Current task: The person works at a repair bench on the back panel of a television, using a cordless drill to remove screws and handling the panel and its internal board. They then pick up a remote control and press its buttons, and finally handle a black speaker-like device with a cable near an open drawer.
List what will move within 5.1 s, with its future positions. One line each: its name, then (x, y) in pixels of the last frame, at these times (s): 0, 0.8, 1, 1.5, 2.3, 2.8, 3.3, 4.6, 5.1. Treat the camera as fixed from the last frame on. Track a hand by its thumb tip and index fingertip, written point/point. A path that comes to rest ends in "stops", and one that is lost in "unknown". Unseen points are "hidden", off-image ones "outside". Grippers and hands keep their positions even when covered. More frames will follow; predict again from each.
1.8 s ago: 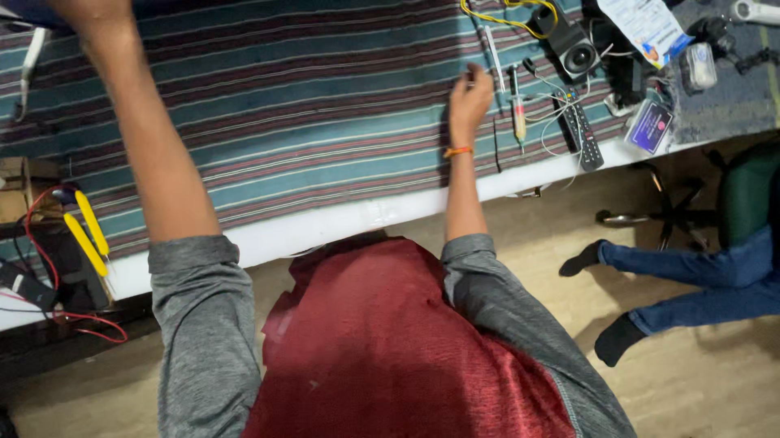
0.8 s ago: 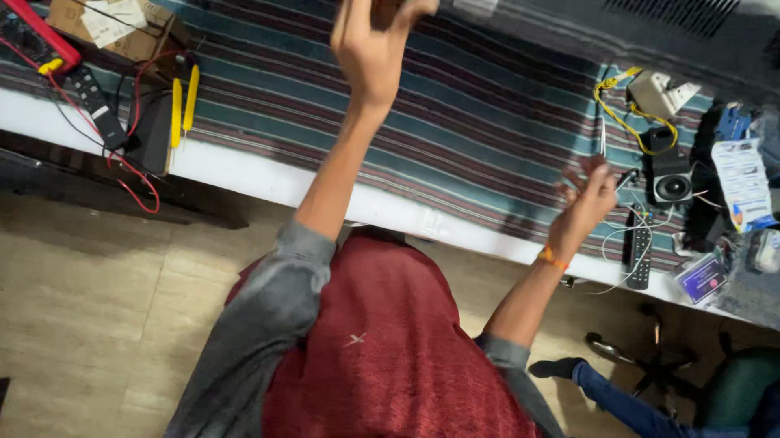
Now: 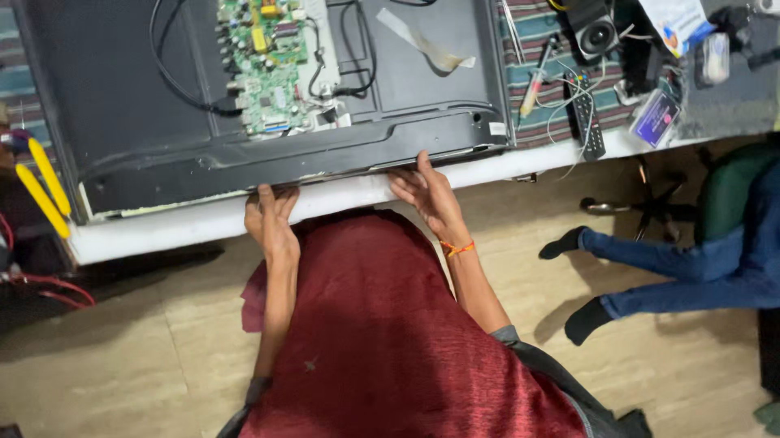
dark grey flat-screen television: (278, 73) (267, 48) stops
black HDMI cable: (165, 73) (165, 73) (165, 73) (165, 73) (165, 73) (165, 73) (152, 62) hidden outside
black power cord with plug: (366, 36) (366, 36) outside outside outside outside stops
left hand: (263, 187)/(268, 185) (269, 203)/(272, 219) (263, 207)/(264, 218) (264, 184)/(262, 198) (202, 180)/(201, 204) (195, 107)/(177, 70) (201, 96)/(189, 85) unknown

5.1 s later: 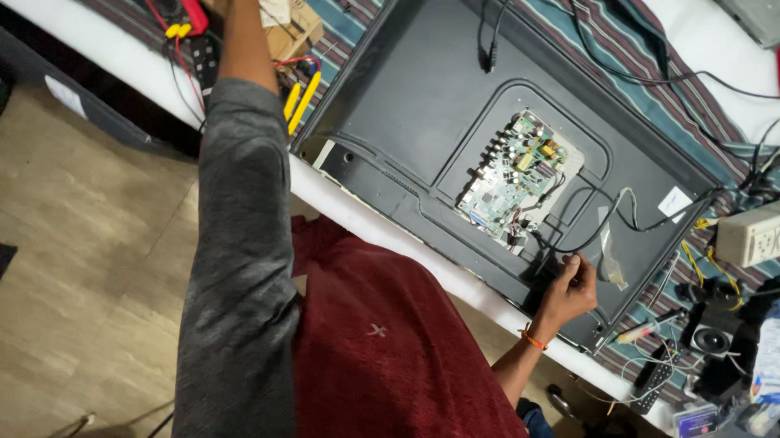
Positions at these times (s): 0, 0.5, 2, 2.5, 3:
grey plastic board cover with labels: hidden outside (501, 191) stops
right hand: (576, 259)/(576, 254) (554, 270)/(559, 259) (529, 258)/(536, 252) (523, 259)/(534, 253) (482, 248)/(537, 246)

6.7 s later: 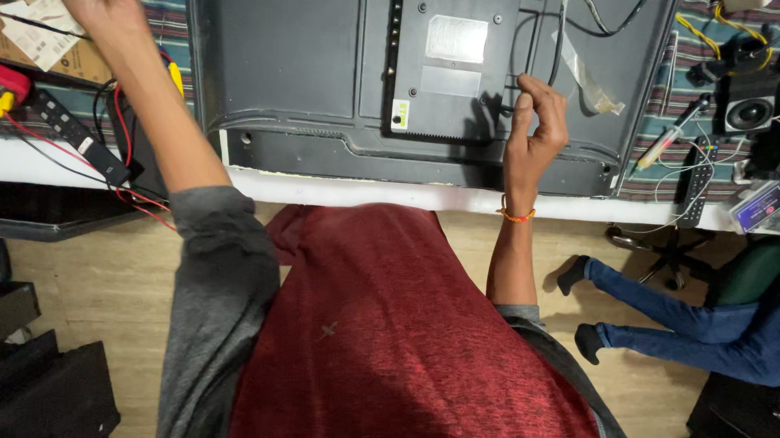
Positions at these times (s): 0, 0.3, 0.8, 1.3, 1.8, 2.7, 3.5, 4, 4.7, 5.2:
right hand: (526, 93)/(522, 78) (522, 99)/(518, 86) (444, 146)/(446, 135) (474, 146)/(470, 137) (442, 123)/(437, 114) (414, 155)/(410, 147) (638, 170)/(647, 160) unknown

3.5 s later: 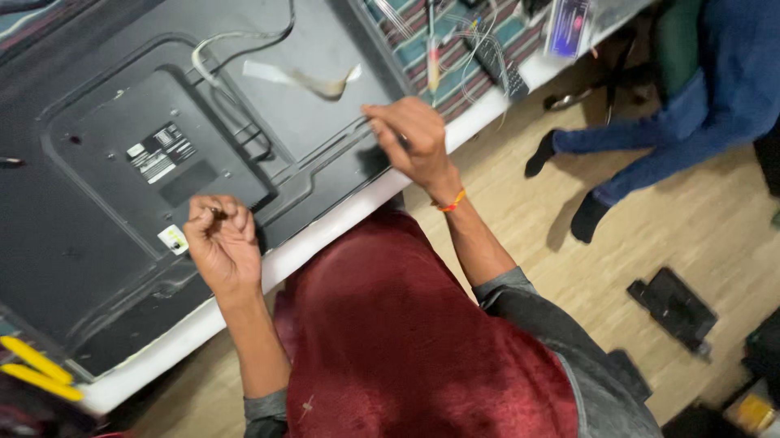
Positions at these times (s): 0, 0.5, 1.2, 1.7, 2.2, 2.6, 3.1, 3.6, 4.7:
blue and black cordless drill: hidden hidden outside outside (314, 175) (308, 175) (189, 86) (41, 27) (93, 134)
small black screw: (216, 212) hidden hidden hidden (171, 184) (184, 184) (76, 130) (52, 135) (68, 130)
left hand: (203, 209)/(212, 214) (392, 137)/(394, 129) (391, 109)/(400, 105) (254, 178)/(257, 163) (128, 229)/(138, 212) (138, 211)/(153, 199) (111, 222)/(115, 196) (85, 268)/(99, 238) (117, 235)/(126, 223)

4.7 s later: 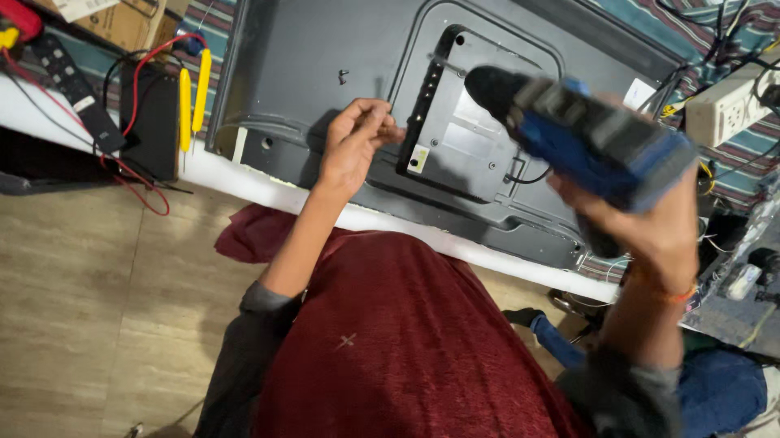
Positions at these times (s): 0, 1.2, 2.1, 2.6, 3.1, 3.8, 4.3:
blue and black cordless drill: (585, 140) (532, 236) (495, 188) (484, 188) (492, 192) (556, 265) (546, 269)
small black screw: hidden (400, 120) (413, 163) (413, 163) (411, 165) (405, 168) (405, 168)
small black screw: (341, 79) (341, 79) (341, 79) (344, 92) (347, 105) (386, 128) (414, 144)
left hand: (376, 111)/(385, 110) (378, 117)/(398, 121) (335, 93)/(323, 53) (346, 85)/(335, 75) (360, 99)/(350, 97) (384, 142)/(393, 135) (401, 132)/(416, 140)
right hand: (561, 189)/(589, 108) (506, 269)/(542, 209) (503, 225)/(485, 157) (499, 221)/(476, 150) (510, 228)/(496, 164) (530, 291)/(565, 245) (515, 288)/(541, 247)

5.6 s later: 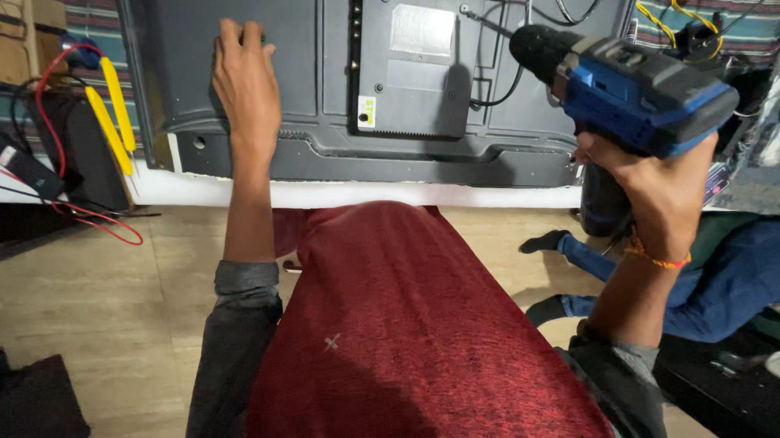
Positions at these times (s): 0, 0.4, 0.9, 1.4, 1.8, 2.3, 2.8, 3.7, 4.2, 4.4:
blue and black cordless drill: (628, 97) (619, 169) (611, 116) (596, 104) (584, 112) (519, 159) (512, 162) (623, 75) (639, 57) (641, 59)
small black screw: (467, 12) (454, 94) (450, 94) (449, 93) (451, 95) hidden hidden (448, 100) stops
small black screw: hidden hidden hidden hidden hidden (338, 56) (347, 75) (460, 17) (463, 12) (463, 11)
left hand: (265, 47)/(255, 36) (256, 44)/(250, 40) (250, 33)/(249, 32) (247, 30)/(247, 36) (304, 53)/(313, 45) (318, 49)/(338, 52) (324, 54)/(350, 69) (310, 67)/(316, 70) stops
right hand: (581, 142)/(618, 105) (596, 214)/(617, 160) (589, 171)/(599, 76) (575, 150)/(580, 68) (573, 167)/(579, 80) (501, 209)/(537, 136) (495, 206)/(521, 135) (579, 120)/(607, 89) (590, 120)/(628, 78) (592, 119)/(634, 75)

